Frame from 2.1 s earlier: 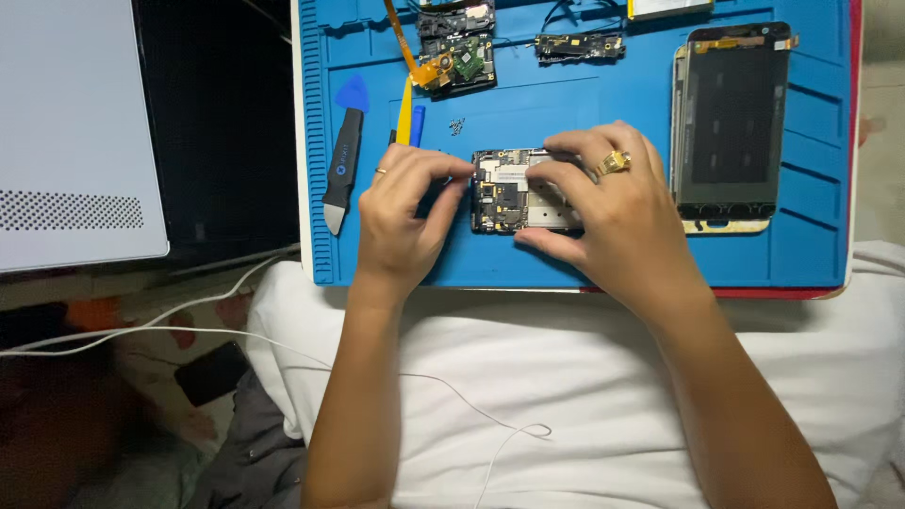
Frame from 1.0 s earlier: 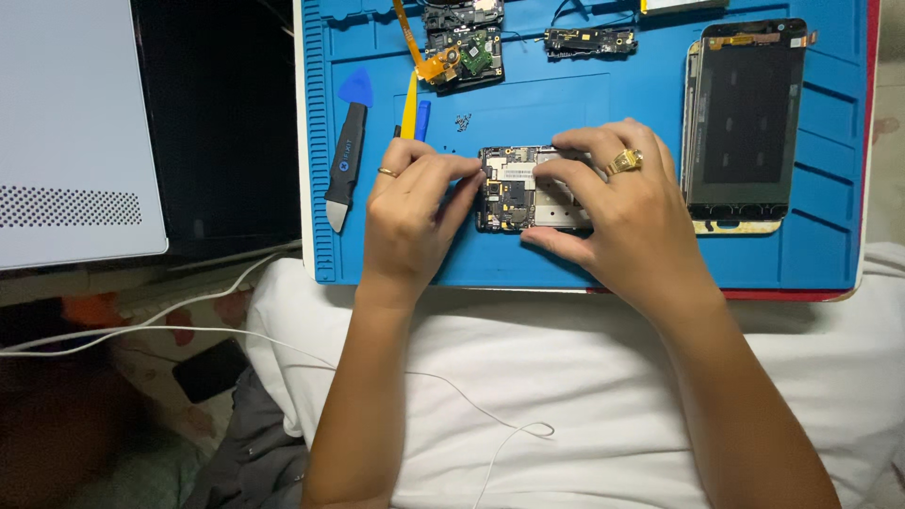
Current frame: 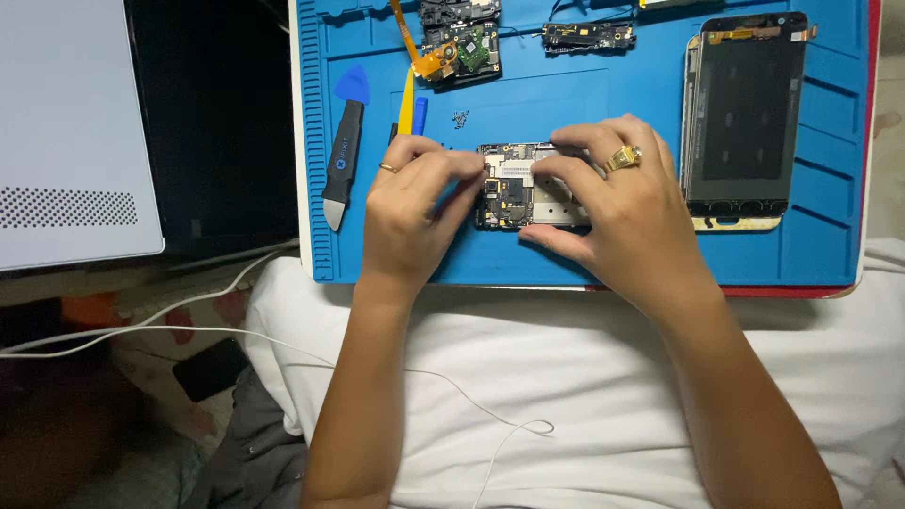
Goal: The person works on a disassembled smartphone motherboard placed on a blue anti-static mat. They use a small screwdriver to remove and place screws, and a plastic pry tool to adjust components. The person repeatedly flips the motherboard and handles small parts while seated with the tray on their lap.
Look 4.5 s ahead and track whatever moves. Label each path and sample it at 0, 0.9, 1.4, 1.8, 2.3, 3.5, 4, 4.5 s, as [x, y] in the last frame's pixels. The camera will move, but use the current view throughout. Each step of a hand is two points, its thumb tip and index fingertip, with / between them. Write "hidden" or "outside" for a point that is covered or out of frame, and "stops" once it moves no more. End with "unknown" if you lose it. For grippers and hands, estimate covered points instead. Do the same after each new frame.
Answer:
left hand: [479, 170]/[474, 171] [483, 169]/[472, 178] [479, 171]/[476, 175] [483, 171]/[478, 171] [483, 169]/[477, 175] [472, 162]/[464, 169] [437, 153]/[431, 162] [434, 155]/[423, 162]
right hand: [522, 233]/[543, 171] [522, 236]/[545, 171] [523, 234]/[545, 171] [521, 234]/[545, 172] [523, 234]/[545, 171] [522, 234]/[539, 169] [491, 173]/[506, 174] [497, 158]/[496, 169]

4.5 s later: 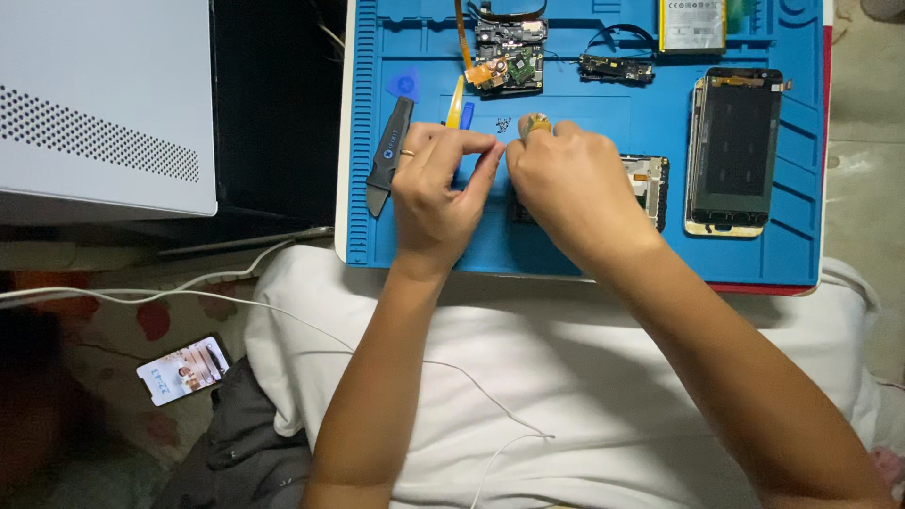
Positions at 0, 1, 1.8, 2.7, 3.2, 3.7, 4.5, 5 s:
left hand: [500, 144]/[494, 148] [480, 139]/[478, 139] [475, 153]/[471, 157] [466, 151]/[458, 157] [469, 144]/[464, 146] [475, 138]/[471, 139] [485, 145]/[481, 138] [490, 148]/[488, 144]
right hand: [535, 159]/[534, 168] [526, 158]/[534, 167] [534, 168]/[539, 179] [562, 182]/[550, 179] [535, 183]/[523, 178] [529, 160]/[531, 169] [536, 177]/[527, 165] [595, 240]/[585, 151]

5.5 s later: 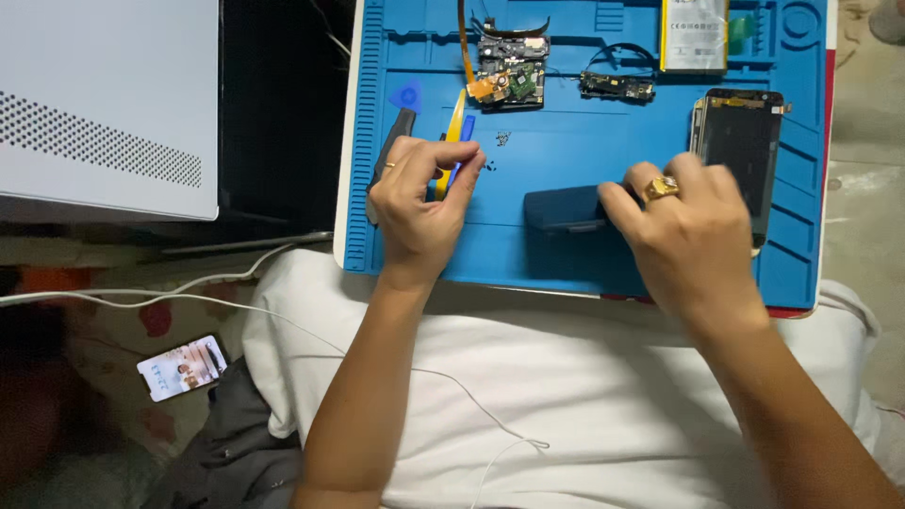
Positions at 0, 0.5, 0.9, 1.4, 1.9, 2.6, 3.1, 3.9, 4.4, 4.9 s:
opened smartphone chassis with motherboard: [605, 208] [620, 175] [617, 193] [603, 200] [587, 213] [596, 202] stops
left hand: [483, 154]/[476, 150] [482, 169]/[492, 159] [507, 232]/[499, 225] [500, 213]/[494, 216] [484, 171]/[475, 156] [512, 189]/[506, 186] [508, 189]/[503, 184] [513, 187]/[507, 188] stops
right hand: [645, 180]/[625, 198] [642, 189]/[633, 168] [631, 219]/[621, 175] [587, 197]/[613, 150] [582, 252]/[588, 171] [600, 239]/[579, 175] [572, 243]/[582, 161] [570, 235]/[584, 168] stops

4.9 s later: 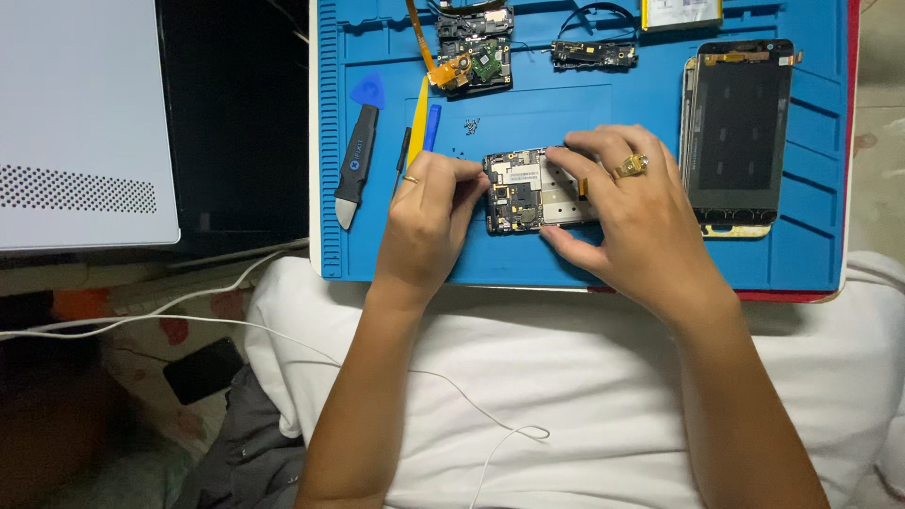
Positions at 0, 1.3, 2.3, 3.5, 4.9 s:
left hand: [482, 179]/[472, 179] [489, 181]/[493, 177] [486, 176]/[485, 175] [493, 192]/[487, 190] [499, 196]/[495, 201]

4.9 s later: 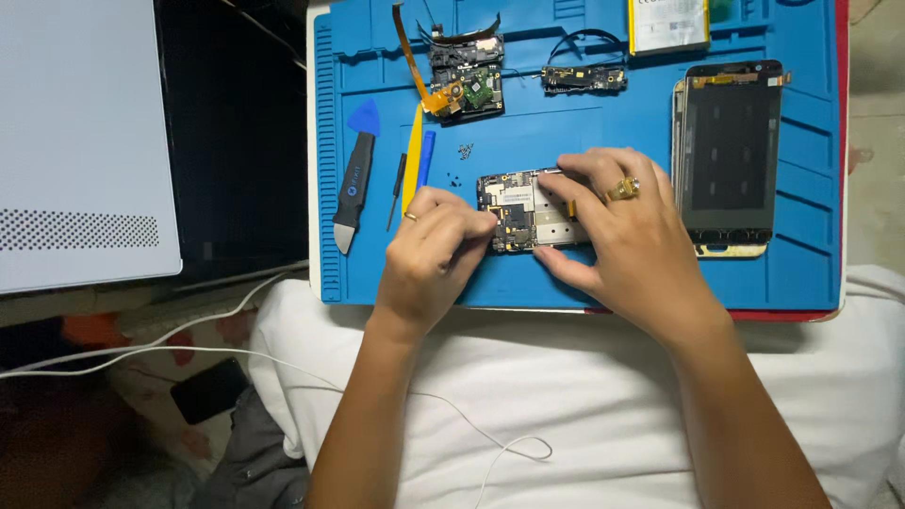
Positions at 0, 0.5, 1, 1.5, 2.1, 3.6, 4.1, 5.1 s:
left hand: [491, 222]/[487, 228] [496, 223]/[491, 226] [496, 221]/[486, 232] [493, 222]/[499, 209] [490, 223]/[493, 219] [486, 219]/[488, 215] stops

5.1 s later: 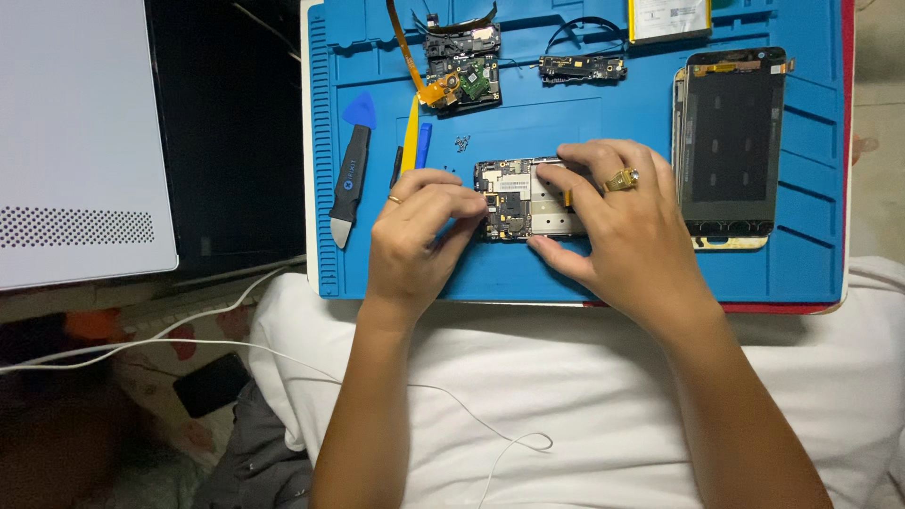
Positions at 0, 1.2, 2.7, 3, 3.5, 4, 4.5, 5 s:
opened smartphone chassis with motherboard: [560, 198] [560, 197] [559, 197] [559, 198] [558, 197] [564, 203] [565, 168] [584, 161]
left hand: [480, 206]/[480, 207] [484, 213]/[488, 205] [483, 209]/[485, 202] [483, 205]/[479, 204] [466, 192]/[460, 197] [440, 187]/[432, 195] [436, 193]/[425, 193] [434, 192]/[423, 201]
right hand: [534, 235]/[543, 172] [536, 237]/[544, 172] [533, 236]/[543, 171] [534, 236]/[544, 171] [533, 235]/[544, 168] [580, 232]/[560, 166] [562, 157]/[545, 179] [612, 155]/[572, 161]

